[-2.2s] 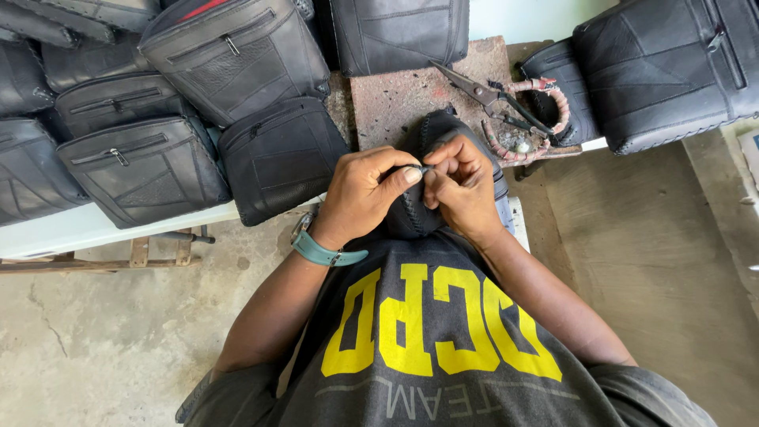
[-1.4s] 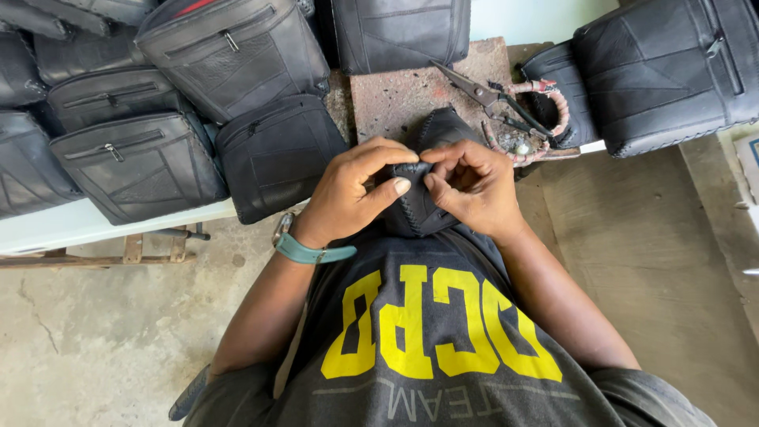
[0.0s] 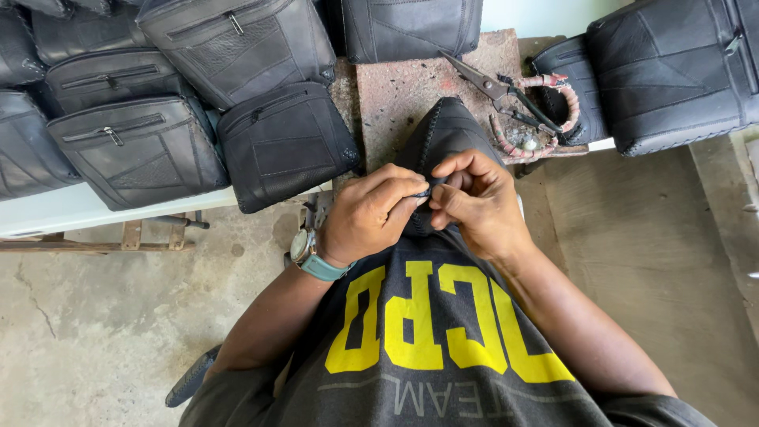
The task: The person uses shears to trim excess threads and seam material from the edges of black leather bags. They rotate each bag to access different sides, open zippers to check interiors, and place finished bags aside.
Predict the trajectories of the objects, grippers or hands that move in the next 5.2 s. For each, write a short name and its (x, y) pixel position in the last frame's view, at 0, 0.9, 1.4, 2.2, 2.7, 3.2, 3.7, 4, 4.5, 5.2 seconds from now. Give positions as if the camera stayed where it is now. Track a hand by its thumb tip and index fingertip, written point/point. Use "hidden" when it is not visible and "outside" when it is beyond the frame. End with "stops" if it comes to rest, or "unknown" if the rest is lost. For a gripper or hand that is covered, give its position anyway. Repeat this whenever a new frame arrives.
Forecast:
black leather zip bag: (441, 164) (432, 225) (463, 108) (461, 123) (406, 164) (375, 222) (388, 235) (389, 228) (377, 213) (380, 218)
left hand: (418, 195)/(420, 184) (432, 172)/(437, 159) (493, 104)/outside (484, 55)/(485, 11) (352, 99)/(351, 69) (415, 193)/(450, 155) (406, 211)/(420, 148) (416, 174)/(420, 148) (398, 199)/(416, 133) (396, 176)/(410, 130)
right hand: (437, 192)/(438, 173) (451, 212)/(473, 103) (462, 108)/(495, 58) (448, 121)/(499, 58) (451, 191)/(471, 112) (462, 179)/(473, 140) (415, 189)/(420, 166) (429, 163)/(431, 152) (460, 159)/(470, 130) (402, 171)/(410, 156)

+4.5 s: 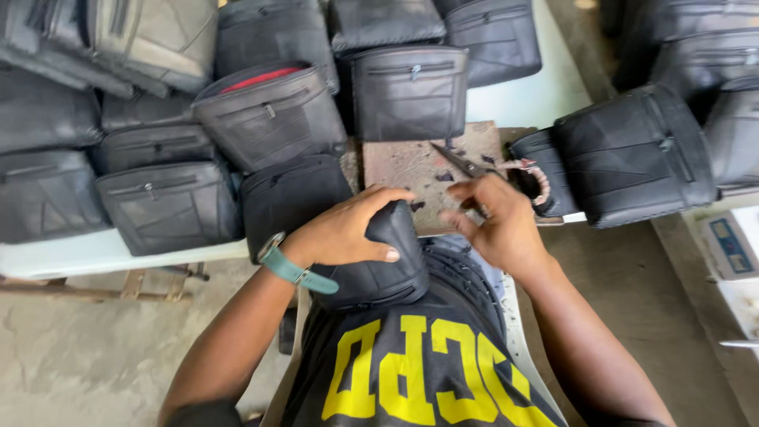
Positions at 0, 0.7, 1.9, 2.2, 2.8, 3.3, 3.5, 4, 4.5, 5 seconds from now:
black leather zip bag: (374, 263) (377, 268) (371, 261) (365, 258) (391, 261) (384, 263) (378, 266) (380, 268) stops
shears with wrapped handles: (489, 178) (489, 178) (448, 247) (378, 226) (467, 208) (469, 293) (461, 289) (456, 286) (483, 284) (465, 275)
left hand: (393, 252)/(409, 196) (392, 231)/(404, 193) (391, 226)/(400, 200) (375, 214)/(397, 189) (397, 246)/(412, 205) (394, 268)/(409, 205) (394, 259)/(408, 206) (394, 252)/(408, 205) (396, 240)/(407, 212) (395, 264)/(412, 220)
right hand: (447, 218)/(454, 195) (397, 227)/(404, 214) (425, 277)/(438, 245) (406, 242)/(391, 211) (429, 247)/(433, 212) (517, 300)/(456, 325) (506, 289)/(452, 321) (495, 294)/(454, 318) (539, 294)/(470, 310) (522, 268)/(464, 309)

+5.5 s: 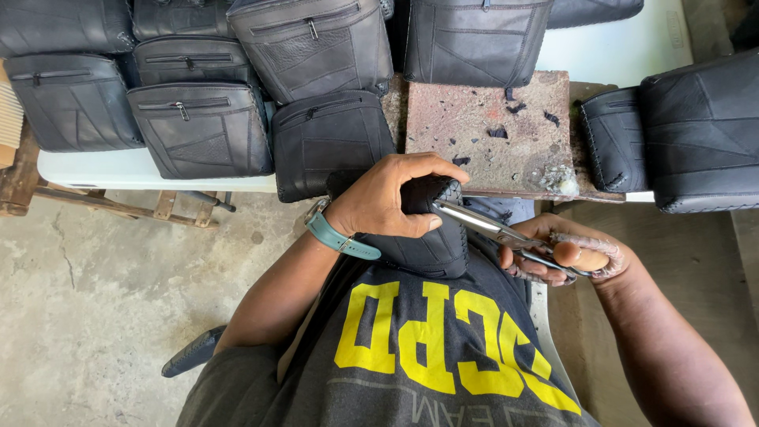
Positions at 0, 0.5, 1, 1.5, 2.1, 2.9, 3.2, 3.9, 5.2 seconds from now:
black leather zip bag: (421, 235) (421, 236) (420, 230) (449, 180) (472, 163) (478, 178) (475, 177) stops
shears with wrapped handles: (517, 241) (525, 242) (542, 234) (549, 146) (570, 124) stops
left hand: (434, 225)/(464, 182) (436, 224)/(465, 180) (436, 220)/(470, 167) (435, 130)/(403, 98) (438, 164)/(451, 112) (455, 178)/(465, 152) (464, 182)/(469, 159) (465, 185)/(472, 162) (463, 189)/(470, 166)
right hand: (580, 245)/(508, 266) (564, 268)/(520, 267) (553, 258)/(525, 242) (555, 163)/(552, 143) (465, 187)/(529, 88) (468, 177)/(468, 159) (473, 178)/(474, 166) stops

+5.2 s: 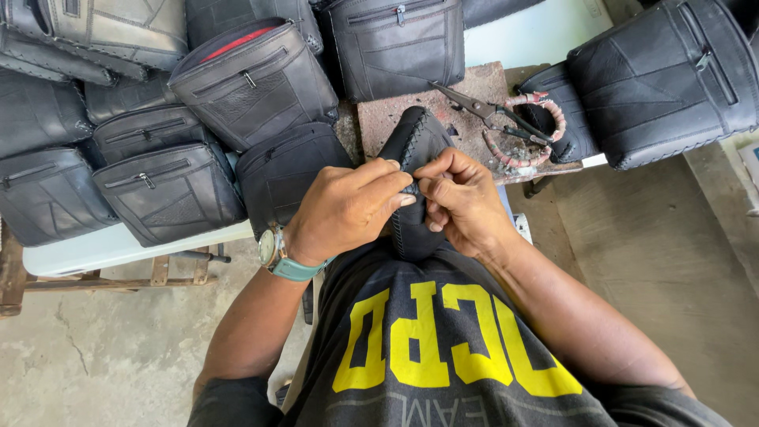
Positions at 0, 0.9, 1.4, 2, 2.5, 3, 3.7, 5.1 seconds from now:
black leather zip bag: (417, 187) (420, 183) (426, 184) (396, 185) (410, 213) (381, 198) (374, 223) (386, 242)
shears with wrapped handles: (498, 119) (498, 119) (498, 119) (498, 119) (498, 119) (498, 119) (494, 120) (502, 272)
left hand: (409, 202)/(407, 179) (395, 184)/(400, 160) (389, 191)/(390, 153) (336, 162)/(359, 111) (349, 212)/(376, 143) (340, 165)/(336, 127) (379, 169)/(374, 153) (413, 229)/(427, 162)
right hand: (425, 186)/(426, 177) (418, 173)/(417, 163) (456, 157)/(458, 143) (424, 240)/(410, 223) (444, 220)/(479, 142) (448, 205)/(462, 159) (499, 164)/(512, 144) (550, 287)/(496, 295)

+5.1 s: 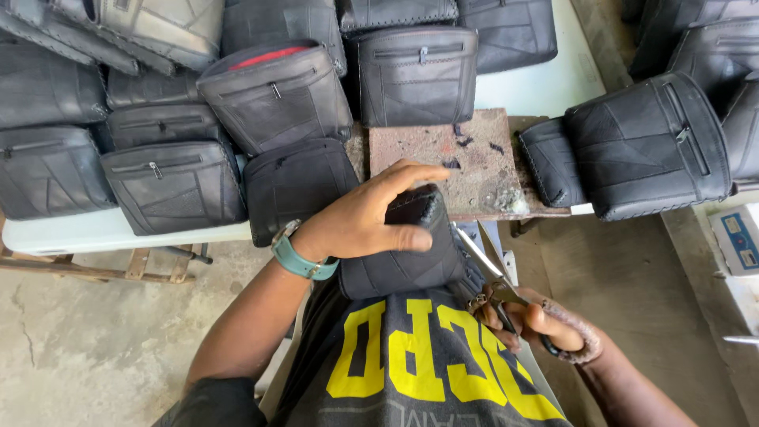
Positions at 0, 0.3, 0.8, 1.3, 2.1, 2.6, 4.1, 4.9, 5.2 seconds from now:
black leather zip bag: (401, 249) (405, 252) (408, 256) (412, 257) (407, 256) (409, 255) (420, 207) (412, 226) (416, 225)
shears with wrapped handles: (503, 291) (498, 296) (498, 285) (506, 284) (499, 262) (513, 256) (500, 193) (475, 198) (481, 198)
left hand: (430, 239)/(447, 179) (431, 252)/(454, 190) (439, 248)/(460, 195) (439, 249)/(460, 194) (429, 247)/(454, 200) (432, 245)/(456, 199) (363, 189)/(368, 166) (434, 179)/(436, 164) (425, 189)/(436, 160)
right hand: (544, 309)/(489, 316) (540, 301)/(513, 343) (535, 302)/(524, 334) (535, 315)/(522, 329) (553, 262)/(510, 299) (540, 288)/(536, 288) (457, 223)/(458, 196) (439, 237)/(442, 209) (443, 236)/(444, 213)

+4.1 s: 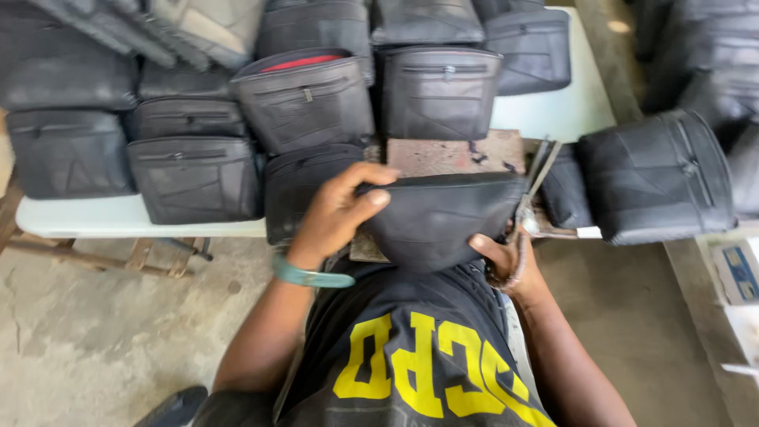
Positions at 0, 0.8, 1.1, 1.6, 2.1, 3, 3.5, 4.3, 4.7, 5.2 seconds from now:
black leather zip bag: (441, 221) (431, 238) (436, 237) (430, 261) (438, 255) (432, 258) (443, 264) (441, 271) stops
shears with wrapped handles: (523, 213) (489, 218) (495, 219) (542, 271) (523, 277) (511, 306) (515, 311) (514, 309) (516, 308) (526, 309)
left hand: (390, 199)/(395, 177) (458, 195)/(461, 180) (450, 204)/(464, 176) (443, 219)/(448, 206) (458, 231)/(456, 203) (448, 225)/(463, 207) (447, 259)/(477, 205) (455, 267)/(483, 214) (458, 265)/(482, 212) (463, 251)/(480, 221)
right hand: (474, 239)/(476, 212) (456, 251)/(460, 224) (461, 250)/(462, 228) (532, 289)/(512, 286) (548, 310)/(502, 312) (558, 338)/(510, 344) (571, 322)/(523, 354) (556, 324)/(526, 351) (552, 329)/(533, 351) (584, 324)/(528, 343)

